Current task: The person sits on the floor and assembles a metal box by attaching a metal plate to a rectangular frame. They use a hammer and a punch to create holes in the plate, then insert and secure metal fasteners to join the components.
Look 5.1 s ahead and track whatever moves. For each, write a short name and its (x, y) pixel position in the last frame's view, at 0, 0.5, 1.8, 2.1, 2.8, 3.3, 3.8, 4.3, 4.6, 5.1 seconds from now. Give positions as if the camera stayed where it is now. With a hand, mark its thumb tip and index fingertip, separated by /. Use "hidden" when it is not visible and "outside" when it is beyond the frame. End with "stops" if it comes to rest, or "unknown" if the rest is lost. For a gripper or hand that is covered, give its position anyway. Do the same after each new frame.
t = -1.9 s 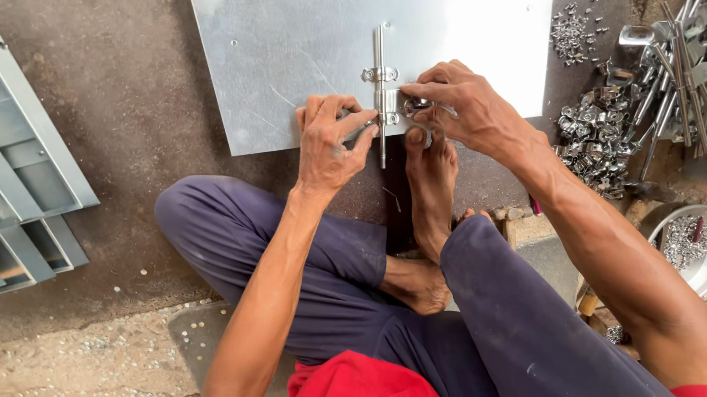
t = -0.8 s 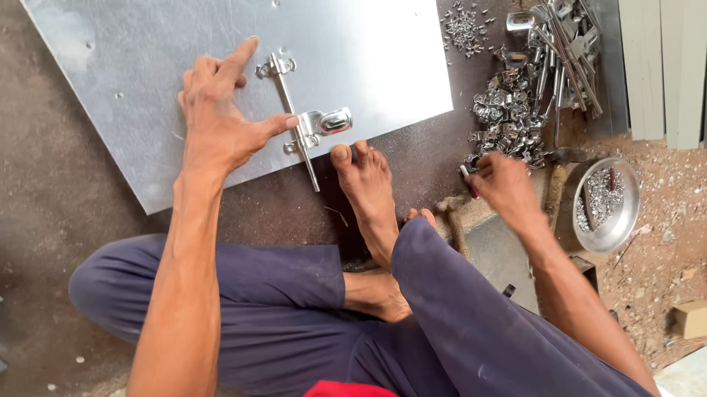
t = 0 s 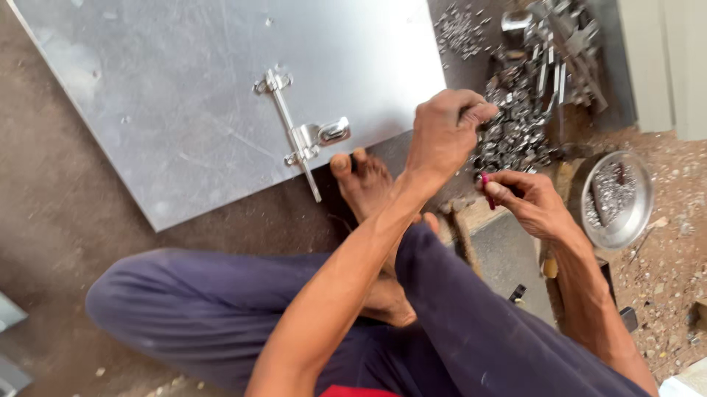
steel sliding bolt with hasp: (297, 138) (286, 139) (253, 183) (253, 180) (260, 175) (267, 171) (268, 170) (265, 172) (272, 163) (272, 163)
small steel latch staple: (333, 131) (333, 131) (333, 131) (333, 131) (333, 131) (333, 131) (333, 131) (333, 131) (338, 140) (331, 150)
pink pen: (487, 191) (438, 116) (269, 197) (270, 193) (261, 114) (242, 119) (344, 154) (324, 163) (348, 163) (353, 158)
left hand: (488, 109)/(485, 106) (304, 139)/(254, 50) (277, 173)/(238, 112) (275, 173)/(238, 111) (274, 176)/(237, 113) (267, 171)/(223, 102) (270, 172)/(221, 116) (213, 167)/(236, 168) (317, 178)/(310, 155) (320, 177)/(311, 161)
right hand: (489, 188)/(482, 184) (430, 116)/(421, 109) (272, 201)/(262, 192) (266, 187)/(262, 180) (257, 120)/(253, 113) (237, 129)/(228, 121) (336, 161)/(331, 159) (309, 184)/(304, 172) (337, 175)/(333, 165) (334, 171)/(333, 161)

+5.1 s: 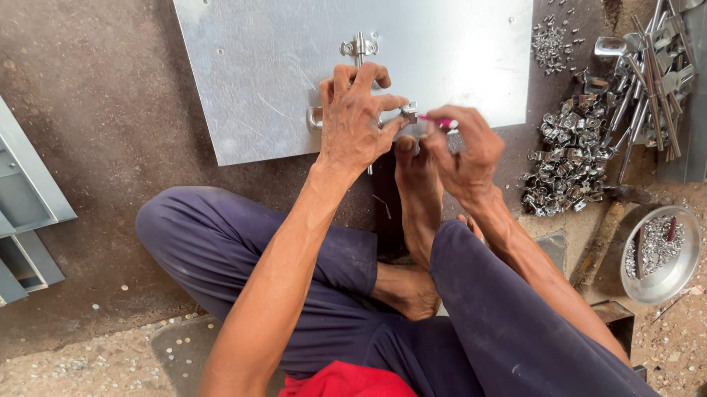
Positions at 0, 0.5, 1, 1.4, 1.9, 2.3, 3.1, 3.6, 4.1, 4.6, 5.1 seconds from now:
rectangular sheet metal panel: (359, 58) (359, 58) (359, 58) (379, 55) (421, 85) (500, 142) stops
steel sliding bolt with hasp: (362, 101) (362, 101) (358, 192) (377, 204) stops
small steel bolt guide bracket: (359, 47) (359, 47) (375, 178) (396, 172) hidden hidden hidden hidden hidden hidden hidden
small steel latch staple: (409, 112) (408, 111) (421, 131) (465, 144) (514, 159) (547, 170) stops
pink pen: (439, 120) (477, 119) (445, 143) (480, 177) stops
left hand: (406, 128)/(405, 108) (403, 132)/(402, 100) (370, 199)/(377, 170) (308, 128)/(330, 138) (348, 153)/(348, 141) (382, 177)/(387, 180) (624, 387)/(606, 369) (585, 365)/(568, 349) outside outside/(582, 395) (689, 236)/(677, 225)
right hand: (427, 122)/(430, 111) (461, 120)/(463, 116) (445, 143)/(450, 131) (535, 119)/(522, 136) (537, 116)/(533, 134) (569, 211)/(570, 205) outside outside outside outside (606, 308)/(605, 301)

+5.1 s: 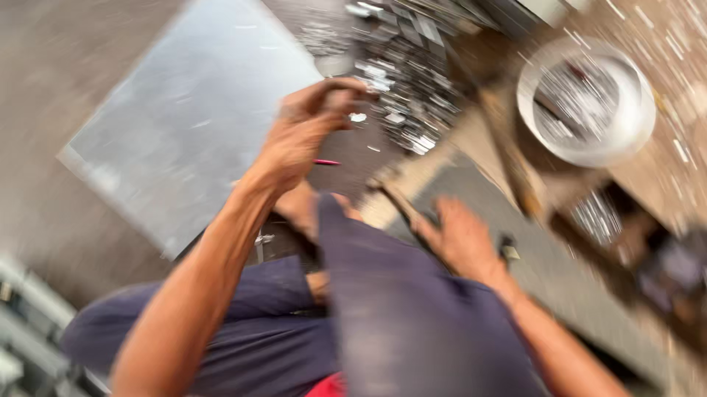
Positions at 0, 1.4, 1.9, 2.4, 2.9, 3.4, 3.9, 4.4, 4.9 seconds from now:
wooden-handled ball-peen hammer: (407, 210) (335, 144) (320, 150) (340, 139) (333, 149) (355, 152) (340, 146) (340, 133) (367, 127)
round-headed steel punch: (342, 94) (215, 163) (208, 164) (229, 151) (223, 152) (220, 164) (209, 114) (241, 122) (244, 128)
left hand: (344, 105)/(358, 100) (227, 163)/(219, 155) (215, 166)/(210, 155) (239, 153)/(233, 144) (232, 154)/(225, 141) (225, 166)/(223, 161) (226, 127)/(224, 115) (249, 127)/(245, 121) (254, 129)/(249, 126)
right hand: (401, 202)/(404, 197) (288, 175)/(287, 164) (301, 180)/(292, 159) (305, 176)/(300, 150) (326, 180)/(317, 159) (303, 180)/(295, 165) (321, 168)/(324, 152) (329, 161)/(322, 146) (325, 163)/(323, 141)

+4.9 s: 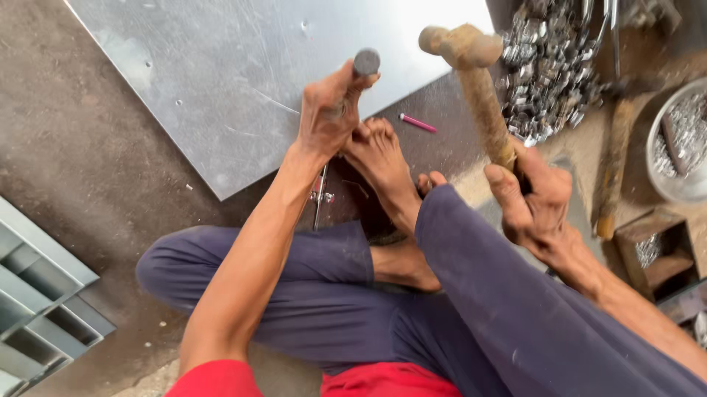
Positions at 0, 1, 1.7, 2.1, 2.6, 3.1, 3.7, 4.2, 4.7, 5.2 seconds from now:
rectangular sheet metal panel: (271, 61) (280, 52) (246, 68) (246, 68) (246, 68) (246, 68) (246, 68) (246, 68) (246, 68) (231, 26)
wooden-handled ball-peen hammer: (486, 108) outside (354, 89) (487, 17) (377, 47) (495, 52) (503, 185) (497, 184) stops
round-headed steel punch: (362, 71) (143, 128) (230, 38) (270, 42) (239, 27) (298, 28) (336, 146) (360, 220) stops
left hand: (368, 74)/(362, 66) (159, 119)/(164, 113) (257, 41)/(249, 22) (292, 51)/(287, 36) (260, 30)/(261, 24) (311, 39)/(306, 28) (301, 167)/(303, 161) (264, 161)/(270, 146) (317, 189)/(305, 175) (198, 150)/(172, 142)
right hand: (487, 165)/(491, 136) (476, 46)/(518, 23) (391, 134)/(393, 112) (449, 118)/(435, 111) (420, 117)/(420, 105) (437, 106)/(434, 98) (524, 210)/(529, 185) (465, 83)/(452, 60) outside outside

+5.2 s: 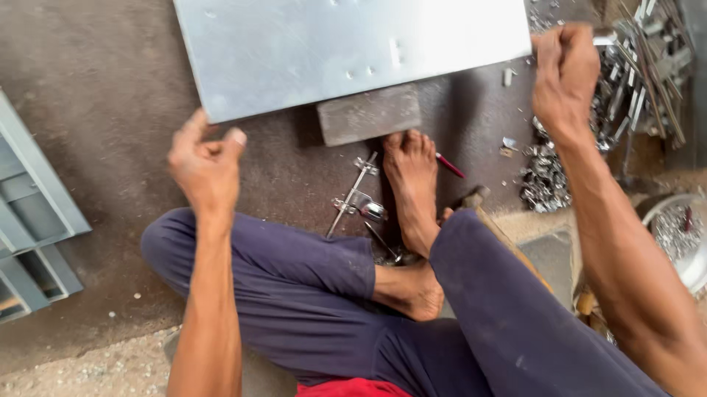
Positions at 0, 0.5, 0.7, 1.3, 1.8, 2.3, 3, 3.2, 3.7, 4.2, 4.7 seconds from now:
rectangular sheet metal panel: (353, 39) (337, 50) (356, 52) (345, 34) stops
steel sliding bolt with hasp: (353, 197) (353, 197) (353, 197) (353, 192) (346, 196) (341, 177) (335, 177) (342, 178) stops
small steel bolt guide bracket: (366, 167) (366, 167) (366, 167) (366, 167) (360, 167) (375, 147) stops
small steel bolt guide bracket: (345, 206) (345, 206) (345, 206) hidden hidden (321, 197) (315, 188) (324, 193) (326, 164) (357, 152) (376, 165)
left hand: (238, 135)/(214, 120) (231, 92)/(197, 88) (239, 140)/(218, 135) (347, 208)/(338, 186) (323, 222)/(317, 184) (310, 200)/(316, 170) (306, 196)/(307, 184) (329, 189)/(324, 177) (329, 170)/(326, 165) (363, 171)/(362, 151) (371, 181)/(373, 161)
right hand: (541, 30)/(541, 39) (513, 38)/(510, 44) (556, 43)/(549, 53) (510, 104)/(513, 100) (527, 64)/(528, 59) (576, 74)/(573, 65) (414, 133)/(417, 124) (372, 165)/(375, 166) (361, 165)/(360, 159) (374, 169)/(374, 152) (386, 161)/(379, 149)

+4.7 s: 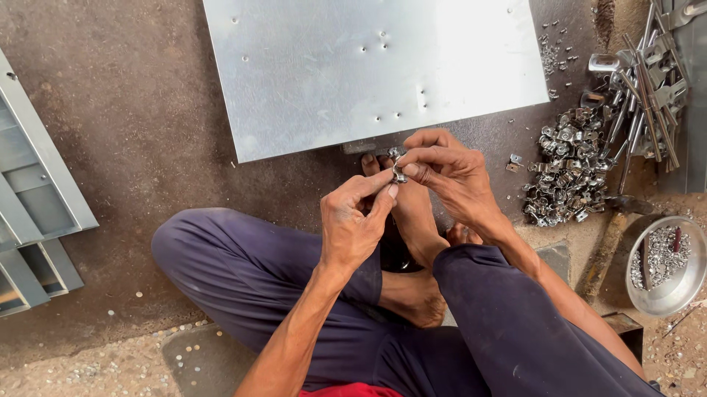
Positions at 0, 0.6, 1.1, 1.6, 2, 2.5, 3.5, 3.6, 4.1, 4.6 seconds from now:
rectangular sheet metal panel: (376, 55) (376, 55) (376, 48) (382, 28) (352, 27) (314, 4) (304, 66) (294, 49) (321, 59) (320, 48)
small steel bolt guide bracket: (399, 174) (386, 114) (390, 110) hidden hidden hidden hidden hidden hidden hidden
wooden-handled ball-peen hammer: (510, 249) (510, 249) (510, 249) hidden hidden hidden (509, 260) (513, 257) (412, 134) (630, 216)
rectangular iron block: (370, 143) (370, 143) (370, 143) (370, 143) (370, 143) (375, 81) hidden hidden hidden hidden
left hand: (391, 190)/(393, 170) (374, 114)/(371, 107) (246, 137)/(261, 126) (394, 81)/(399, 69) (371, 75)/(376, 69) (324, 14)/(331, 16) (343, 124)/(334, 113) (348, 121)/(341, 112) (357, 114)/(332, 89) (356, 95)/(346, 78)
right hand: (408, 171)/(401, 158) (400, 109)/(401, 97) (388, 146)/(381, 109) (415, 62)/(418, 76) (431, 111)/(415, 113) (343, 79)/(387, 38) (516, 289)/(533, 280) (520, 282)/(528, 272) (443, 174)/(451, 192) (370, 191)/(355, 168)

